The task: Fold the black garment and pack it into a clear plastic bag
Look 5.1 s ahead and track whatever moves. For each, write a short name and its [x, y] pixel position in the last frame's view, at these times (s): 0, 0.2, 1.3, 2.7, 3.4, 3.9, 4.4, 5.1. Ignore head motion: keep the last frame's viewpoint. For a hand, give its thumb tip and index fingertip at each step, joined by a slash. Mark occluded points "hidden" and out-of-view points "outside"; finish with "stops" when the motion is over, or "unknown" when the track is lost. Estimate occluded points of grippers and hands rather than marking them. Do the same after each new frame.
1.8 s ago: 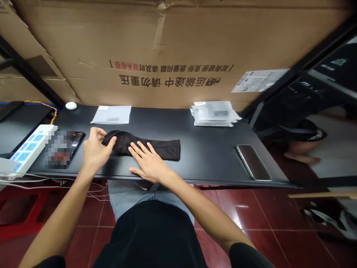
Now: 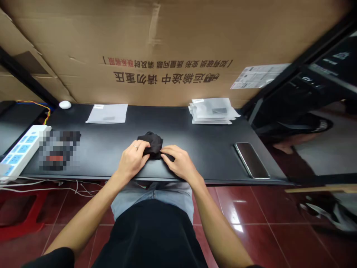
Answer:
black fabric garment: [151, 144] [152, 144] [157, 155] [153, 172] [157, 145] [157, 146] hidden hidden
frosted clear plastic bag: [107, 114] [107, 114] [107, 114] [157, 139] [155, 133] [159, 134] [158, 135] [158, 137]
left hand: [146, 151]/[149, 147] [152, 158]/[153, 153] [159, 145]/[157, 147] [149, 149]/[151, 149] [145, 143]/[145, 143] [148, 141]/[148, 143] [144, 143]/[143, 144] [141, 143]/[135, 151]
right hand: [164, 154]/[160, 153] [169, 153]/[161, 146] [167, 155]/[149, 144] [164, 169]/[144, 169] [165, 148]/[154, 138] [163, 146]/[152, 133] [155, 153]/[146, 149] [146, 140]/[146, 129]

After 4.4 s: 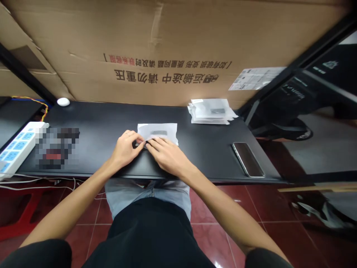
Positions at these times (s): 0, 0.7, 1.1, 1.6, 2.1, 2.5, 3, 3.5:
frosted clear plastic bag: [158, 133] [158, 136] [158, 136] [157, 137] [139, 136] [146, 139] [216, 91] [210, 106]
left hand: [143, 142]/[143, 142] [141, 141]/[134, 149] [142, 142]/[132, 150] [144, 137]/[133, 148] [126, 128]/[116, 140] [133, 129]/[123, 145] [137, 132]/[136, 135] [128, 127]/[130, 124]
right hand: [155, 151]/[146, 147] [146, 138]/[145, 127] [138, 147]/[139, 140] [142, 148]/[136, 148] [158, 143]/[153, 143] [161, 151]/[162, 132] [224, 105]/[218, 84] [208, 116]/[205, 103]

